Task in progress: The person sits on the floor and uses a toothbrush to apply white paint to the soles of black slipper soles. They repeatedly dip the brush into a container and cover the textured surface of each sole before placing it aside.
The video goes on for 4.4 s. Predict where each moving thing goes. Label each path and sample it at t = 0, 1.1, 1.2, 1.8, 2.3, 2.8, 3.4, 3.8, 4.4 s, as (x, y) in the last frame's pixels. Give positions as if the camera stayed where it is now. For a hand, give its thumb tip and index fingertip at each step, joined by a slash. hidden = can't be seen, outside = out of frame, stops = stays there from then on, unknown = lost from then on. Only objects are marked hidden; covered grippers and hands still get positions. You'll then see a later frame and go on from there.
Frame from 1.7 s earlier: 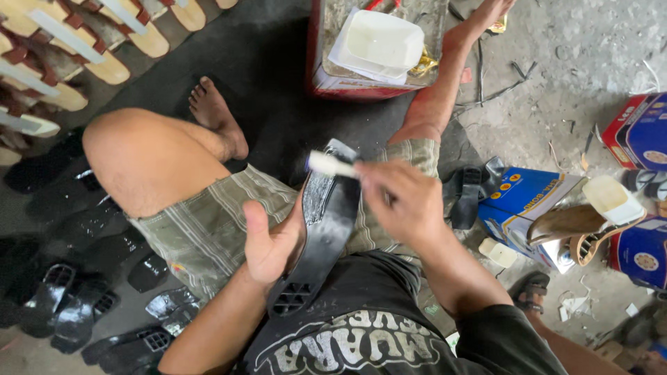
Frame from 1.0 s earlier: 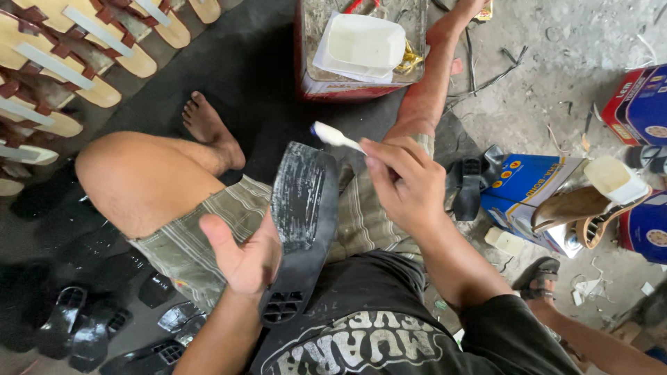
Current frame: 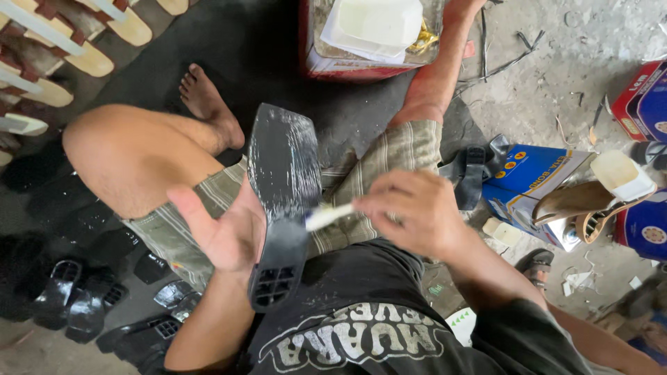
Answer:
white and blue toothbrush: (342, 211) (365, 162) (350, 168) (332, 181) (336, 217) (354, 160) (396, 201) (403, 52) hidden
black slipper sole: (281, 203) (297, 173) (306, 172) (306, 176) (299, 170) (306, 178) (296, 144) (296, 138) (256, 134)
left hand: (170, 199)/(281, 151) (195, 180)/(302, 145) (201, 185)/(309, 150) (207, 212)/(306, 159) (201, 217)/(301, 149) (191, 211)/(304, 161) (269, 218)/(309, 161) (307, 208)/(310, 170) (278, 196)/(277, 157)
right hand: (369, 203)/(360, 201) (383, 161)/(373, 150) (369, 171)/(360, 158) (359, 184)/(353, 176) (357, 211)/(350, 205) (375, 174)/(369, 163) (351, 225)/(350, 199) (406, 64)/(407, 53) (424, 61)/(423, 54)

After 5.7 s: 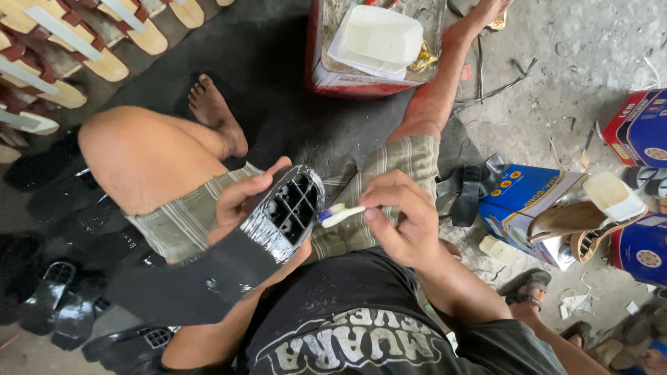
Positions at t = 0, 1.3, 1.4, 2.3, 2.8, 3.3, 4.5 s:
white and blue toothbrush: (349, 213) (376, 122) (370, 123) (465, 132) (483, 197) (500, 184) (467, 179)
black slipper sole: (224, 266) outside (6, 288) hidden hidden hidden hidden
black slipper sole: (466, 196) (466, 196) (466, 196) (466, 196) (466, 196) (466, 196) (466, 172)
left hand: (307, 212)/(277, 181) outside outside (95, 167)/(109, 175) (327, 100)/(322, 101) (327, 101)/(322, 99) (284, 50)/(284, 37)
right hand: (367, 204)/(368, 195) (386, 137)/(383, 131) (383, 143)/(380, 137) (449, 156)/(453, 147) (462, 196)/(464, 206) (483, 189)/(499, 192) (440, 174)/(462, 188)

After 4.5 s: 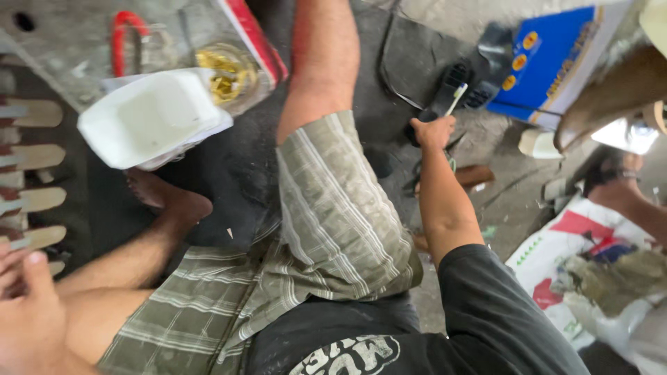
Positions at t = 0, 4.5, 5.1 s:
white and blue toothbrush: (454, 101) hidden (171, 190)
black slipper sole: (442, 101) (123, 85) (123, 85)
left hand: (41, 264)/(26, 256) (53, 339)/(17, 332) (213, 362)/(205, 318)

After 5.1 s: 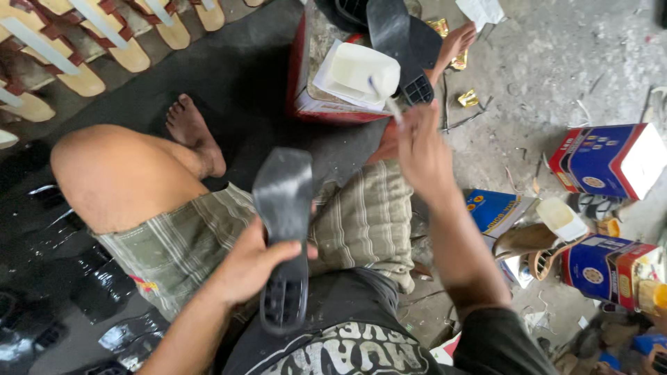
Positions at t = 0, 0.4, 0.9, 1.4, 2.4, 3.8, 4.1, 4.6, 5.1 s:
white and blue toothbrush: (390, 103) (396, 117) (403, 135) (320, 219) (342, 229) (389, 89) (371, 126) (338, 197) (330, 195)
black slipper sole: (283, 237) (295, 246) (291, 230) (308, 243) (299, 243) (308, 248) (280, 219) (300, 214) (318, 232)
left hand: (297, 247)/(302, 211) (298, 261)/(304, 227) (296, 255)/(275, 172) (315, 272)/(294, 177) (301, 274)/(294, 197) (304, 273)/(296, 219) (280, 249)/(281, 200) (293, 260)/(304, 193) (304, 284)/(303, 202)
right hand: (399, 127)/(412, 112) (389, 78)/(384, 73) (418, 148)/(411, 135) (350, 211)/(345, 205) (373, 217)/(368, 211) (409, 102)/(405, 96) (402, 87)/(399, 82) (364, 200)/(357, 189) (364, 197)/(357, 191)

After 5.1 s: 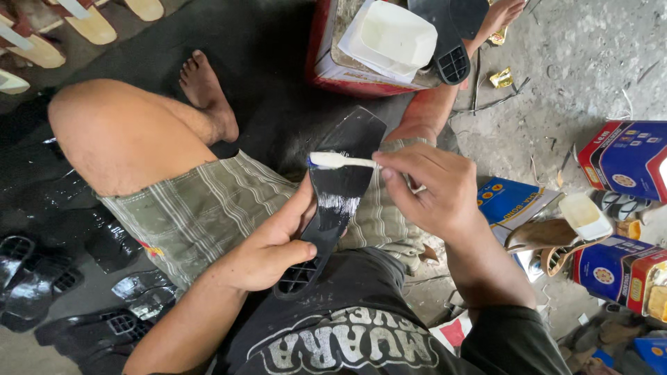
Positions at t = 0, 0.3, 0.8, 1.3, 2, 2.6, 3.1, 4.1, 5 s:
white and blue toothbrush: (352, 161) (351, 180) (348, 188) (352, 174) (346, 219) (389, 216) (428, 69) (373, 174) (365, 201)
black slipper sole: (333, 200) (328, 191) (317, 177) (310, 170) (307, 161) (309, 133) (300, 147) (292, 153) (250, 256)
left hand: (313, 252)/(320, 166) (311, 247)/(317, 159) (286, 208)/(305, 136) (239, 195)/(297, 141) (199, 195)/(291, 138) (256, 189)/(295, 125) (323, 220)/(327, 187) (295, 221)/(303, 176) (278, 218)/(284, 181)
right hand: (388, 169)/(383, 161) (384, 176)/(380, 171) (375, 186)/(374, 181) (379, 185)/(380, 178) (377, 206)/(375, 200) (345, 232)/(354, 201) (422, 74)/(420, 66) (400, 187)/(399, 176) (380, 212)/(383, 204)

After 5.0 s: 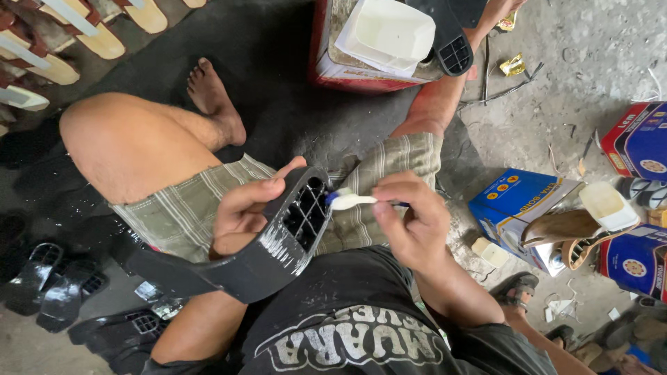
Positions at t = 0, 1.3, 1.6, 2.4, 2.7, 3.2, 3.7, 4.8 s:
white and blue toothbrush: (360, 200) (397, 106) (389, 104) (484, 36) (509, 3) (528, 48) (463, 77) (384, 140)
black slipper sole: (245, 260) hidden (118, 252) hidden hidden hidden hidden hidden
black slipper sole: (448, 33) (448, 33) (448, 33) (448, 33) (448, 33) outside (300, 195) (329, 210)
right hand: (376, 210)/(377, 202) (410, 135)/(408, 126) (403, 129)/(403, 122) (463, 70)/(475, 65) (487, 35)/(508, 26) (474, 68)/(509, 44) (456, 82)/(458, 69) (394, 158)/(391, 147)

